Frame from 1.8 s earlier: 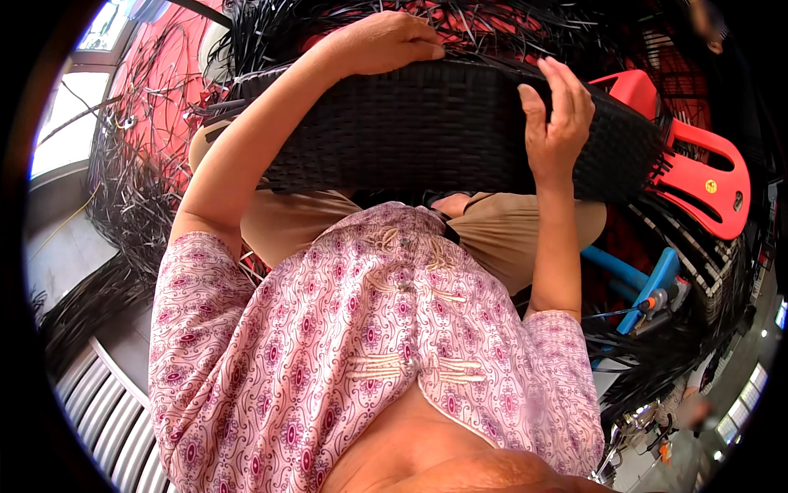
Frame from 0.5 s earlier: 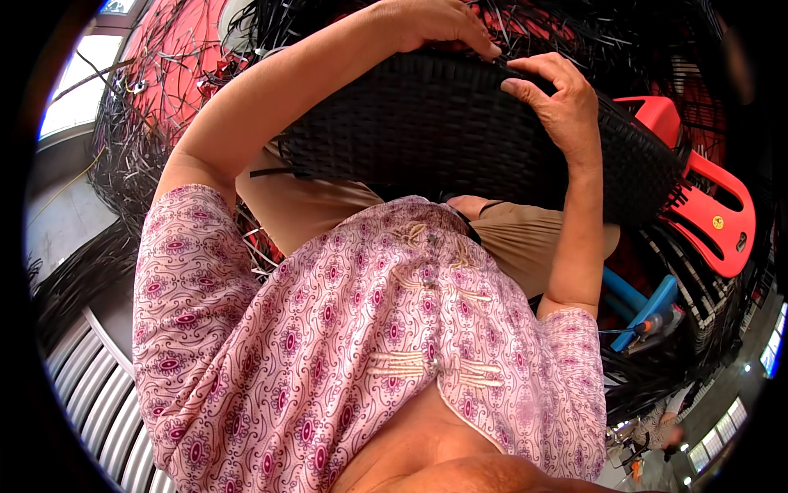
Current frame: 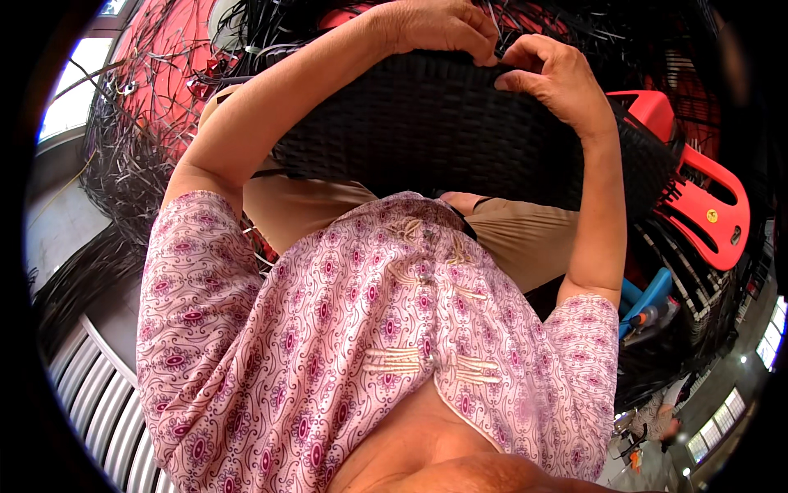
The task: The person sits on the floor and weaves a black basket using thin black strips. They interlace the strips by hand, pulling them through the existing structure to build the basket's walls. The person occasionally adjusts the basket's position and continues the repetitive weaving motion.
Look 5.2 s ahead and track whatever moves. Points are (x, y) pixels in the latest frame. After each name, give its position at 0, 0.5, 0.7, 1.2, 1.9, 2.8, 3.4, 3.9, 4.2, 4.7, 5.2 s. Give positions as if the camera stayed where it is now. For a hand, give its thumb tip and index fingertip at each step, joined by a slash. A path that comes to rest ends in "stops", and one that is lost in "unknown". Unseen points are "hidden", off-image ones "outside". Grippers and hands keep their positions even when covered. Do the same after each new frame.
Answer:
black woven basket panel: (465, 126) (461, 133) (465, 131) (469, 135) (445, 122) (434, 122) (422, 120) (425, 114) (423, 113) (414, 113) (425, 118)
left hand: (486, 63)/(482, 66) (485, 75)/(478, 65) (485, 77)/(473, 63) (482, 80)/(473, 69) (418, 36)/(424, 36) (449, 44)/(439, 48) (425, 33)/(426, 34) (401, 41)/(413, 41) (397, 40)/(402, 47) (347, 18)/(350, 22) (330, 23)/(322, 32)
right hand: (502, 84)/(511, 64) (504, 88)/(516, 78) (541, 87)/(559, 70) (543, 101)/(560, 94) (464, 71)/(476, 54) (465, 64)/(470, 55) (447, 76)/(463, 56) (419, 50)/(420, 38) (420, 46)/(421, 37) (421, 51)/(416, 41) unknown

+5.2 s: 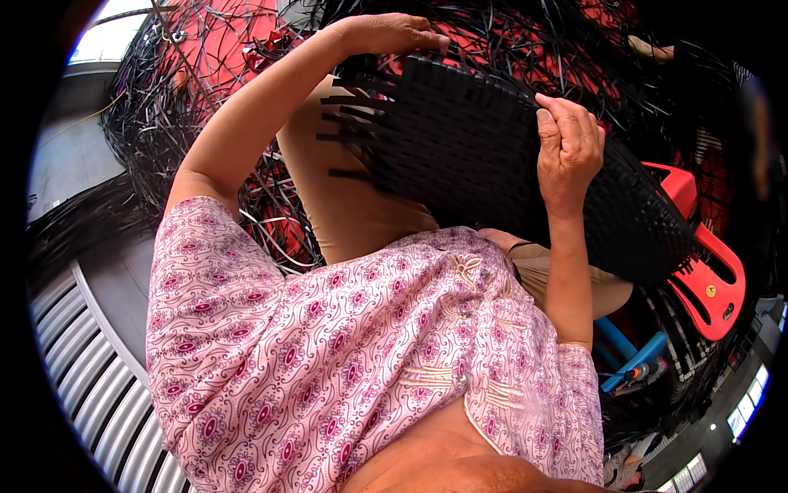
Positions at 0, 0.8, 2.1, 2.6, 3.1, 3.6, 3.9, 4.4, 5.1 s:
black woven basket panel: (511, 165) (511, 167) (521, 176) (524, 175) (522, 179) (515, 164) (512, 159) (512, 158) (504, 153)
left hand: (451, 44)/(430, 46) (401, 38)/(404, 38) (527, 92)/(546, 91) (542, 99)/(551, 96) (529, 110)/(552, 96) (485, 64)/(488, 66) (478, 63)/(481, 65) (491, 71)/(481, 73) (490, 70)/(495, 70)

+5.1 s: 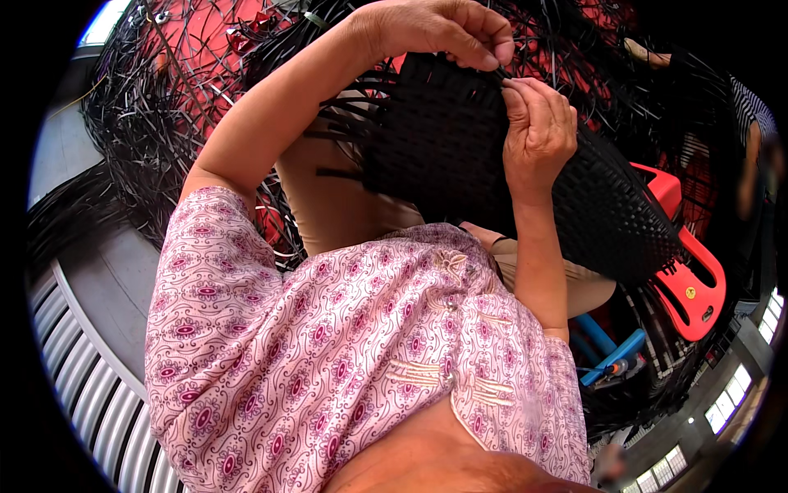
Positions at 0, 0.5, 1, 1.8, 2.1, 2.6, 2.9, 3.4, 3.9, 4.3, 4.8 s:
black woven basket panel: (502, 155) (499, 157) (497, 160) (488, 156) (496, 155) (495, 147) (491, 144) (488, 152) (491, 159) (489, 160) (491, 168)
left hand: (496, 68)/(500, 68) (496, 70)/(503, 71) (498, 77)/(506, 78) (473, 46)/(487, 42) (437, 21)/(439, 20) (419, 46)/(445, 41) (415, 42)/(424, 36) (466, 13)/(473, 11) (498, 4)/outside outside (433, 5)/outside
right hand: (505, 87)/(511, 85) (504, 88)/(510, 85) (507, 88)/(512, 87) (496, 111)/(506, 105) (458, 91)/(491, 55) (483, 70)/(478, 65) (493, 70)/(479, 62) (494, 64)/(477, 48) (485, 66)/(471, 46) (489, 64)/(479, 43) (473, 71)/(466, 62)

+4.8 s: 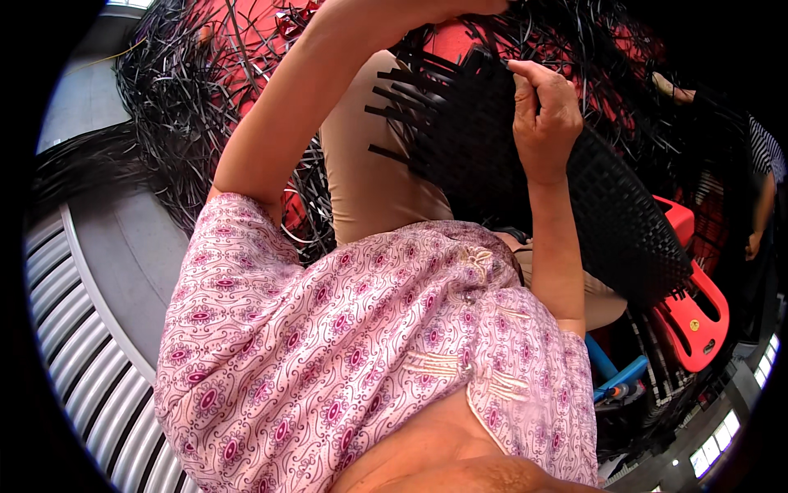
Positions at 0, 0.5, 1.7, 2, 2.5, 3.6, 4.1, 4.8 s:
black woven basket panel: (529, 163) (540, 169) (590, 204) (602, 213) (586, 203) (585, 206) (600, 221) (599, 208)
left hand: (501, 7)/(506, 2) (382, 35)/(385, 24) (508, 107)/(540, 97) (500, 104)/(530, 92) (549, 156)/(574, 127) (567, 178)/(602, 164) (592, 232)/(634, 206) (592, 271)/(634, 247)
right hand: (521, 73)/(516, 64) (510, 106)/(501, 82) (533, 142)/(564, 125) (557, 159)/(596, 145) (586, 182)/(618, 170) (628, 193)/(662, 181) (584, 232)/(625, 223) (654, 235)/(678, 231)

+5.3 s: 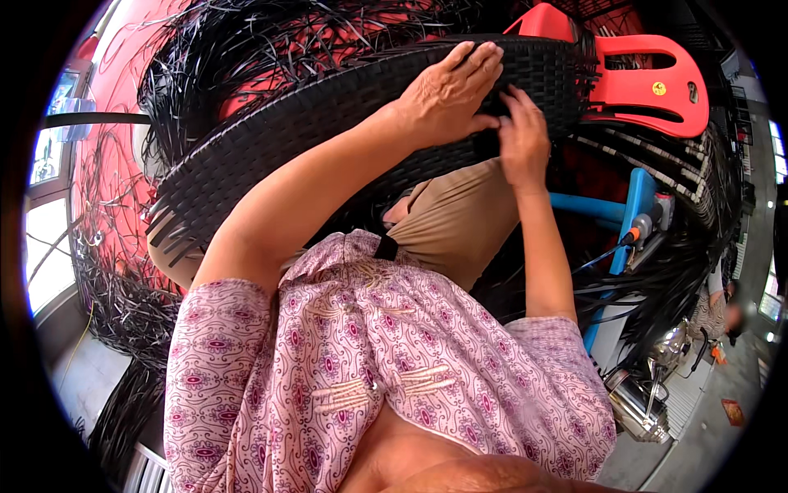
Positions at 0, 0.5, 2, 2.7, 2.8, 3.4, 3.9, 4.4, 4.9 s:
black woven basket panel: (376, 123) (319, 142) (278, 89) (253, 188) (260, 186) (292, 182) (342, 172) (334, 153) (316, 159)
left hand: (493, 123)/(500, 65) (451, 166)/(454, 75) (119, 119)/(130, 126) (385, 177)/(382, 128) (377, 179)/(374, 133) (388, 173)/(386, 138) (423, 156)/(401, 118) (402, 123)/(373, 89) (390, 128)/(360, 94)
right hand: (502, 118)/(506, 94) (520, 49)/(545, 31) (534, 34)/(521, 40) (428, 137)/(411, 122) (421, 145)/(404, 130) (412, 165)/(396, 155) (520, 186)/(521, 183) (532, 235)/(535, 232) (523, 223)/(527, 221)

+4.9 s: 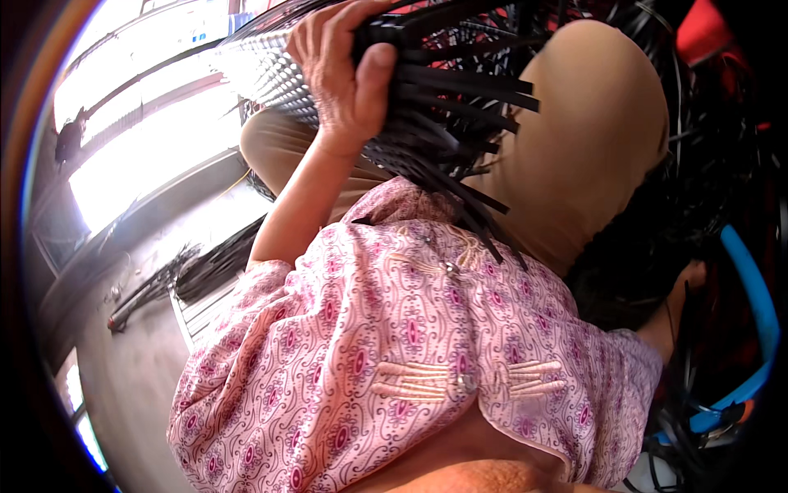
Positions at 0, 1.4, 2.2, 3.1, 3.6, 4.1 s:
black woven basket panel: (339, 86) (443, 62) (352, 60) (331, 62) (331, 62) (362, 72)
small bunch of thin black strips: hidden hidden (478, 88) (536, 67) (540, 100) (639, 46)
left hand: (385, 48)/outside (541, 36)/outside (411, 20)/(472, 32) outside (496, 56)/(516, 55) outside
right hand: (697, 248)/(702, 249) (690, 243)/(688, 246) (548, 171)/(549, 156) (615, 151)/(588, 153) (607, 130)/(597, 112) (670, 79)/(665, 68)

